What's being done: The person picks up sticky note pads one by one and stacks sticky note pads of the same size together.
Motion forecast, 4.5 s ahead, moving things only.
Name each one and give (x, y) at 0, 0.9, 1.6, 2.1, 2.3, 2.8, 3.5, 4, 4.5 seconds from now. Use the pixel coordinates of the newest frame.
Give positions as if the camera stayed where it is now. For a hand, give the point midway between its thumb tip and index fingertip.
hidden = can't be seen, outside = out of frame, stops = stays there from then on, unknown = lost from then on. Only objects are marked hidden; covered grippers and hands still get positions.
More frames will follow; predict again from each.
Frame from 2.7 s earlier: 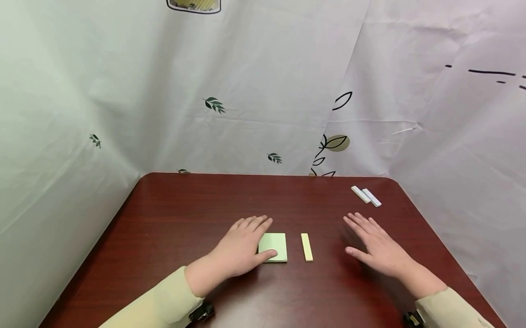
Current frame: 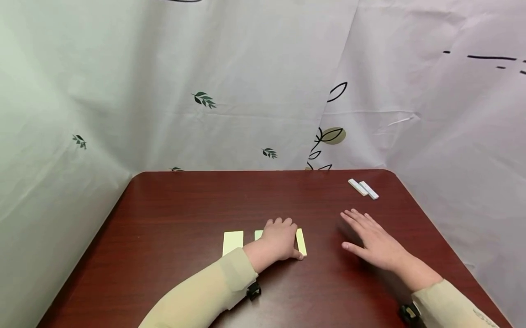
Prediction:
narrow pale green sticky note pad: (358, 187) (358, 187) (353, 184) (354, 185) (353, 185) (353, 184) (346, 190) (339, 209) (324, 230)
right hand: (340, 231) (357, 191) (358, 191) (362, 189) (362, 189) (359, 188) (350, 194) (338, 205) (322, 228)

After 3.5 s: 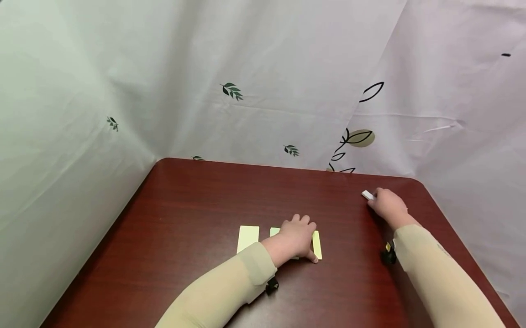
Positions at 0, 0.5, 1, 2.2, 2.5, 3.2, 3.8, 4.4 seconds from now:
narrow pale green sticky note pad: (369, 196) (360, 215) (343, 235) (334, 246) (334, 246) (333, 247) (336, 239) (337, 245)
right hand: (373, 200) (358, 211) (340, 233) (330, 236) (327, 239) (326, 241) (332, 241) (331, 239)

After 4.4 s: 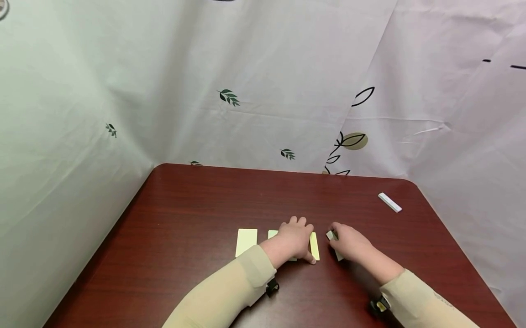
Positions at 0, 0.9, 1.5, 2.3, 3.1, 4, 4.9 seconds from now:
narrow pale green sticky note pad: (334, 245) (331, 246) (331, 247) (331, 247) (332, 245) (327, 245) (317, 245)
right hand: (328, 240) (327, 241) (329, 242) (328, 245) (328, 245) (322, 240) (313, 241)

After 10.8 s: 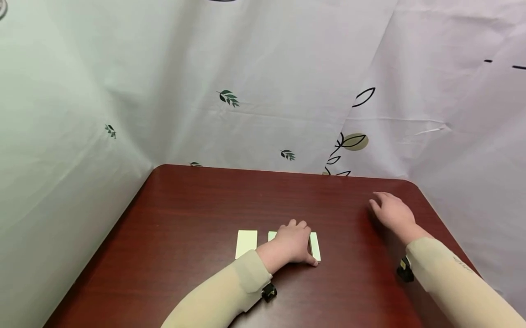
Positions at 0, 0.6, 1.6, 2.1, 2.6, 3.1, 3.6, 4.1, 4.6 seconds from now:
narrow light blue sticky note pad: hidden (385, 199) (384, 203) (365, 217) (340, 237) (333, 246) (333, 246) (332, 243) (331, 242)
right hand: (372, 198) (389, 197) (387, 203) (363, 212) (336, 234) (326, 244) (327, 244) (330, 244) (331, 245)

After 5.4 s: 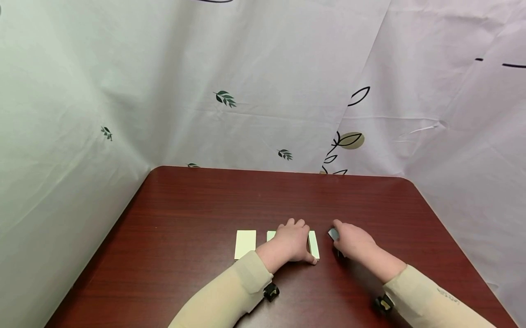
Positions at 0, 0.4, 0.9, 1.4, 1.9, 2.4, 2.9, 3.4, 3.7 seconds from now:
right hand: (334, 238) (332, 238) (331, 242) (329, 241) (325, 244) (322, 241) (325, 243) stops

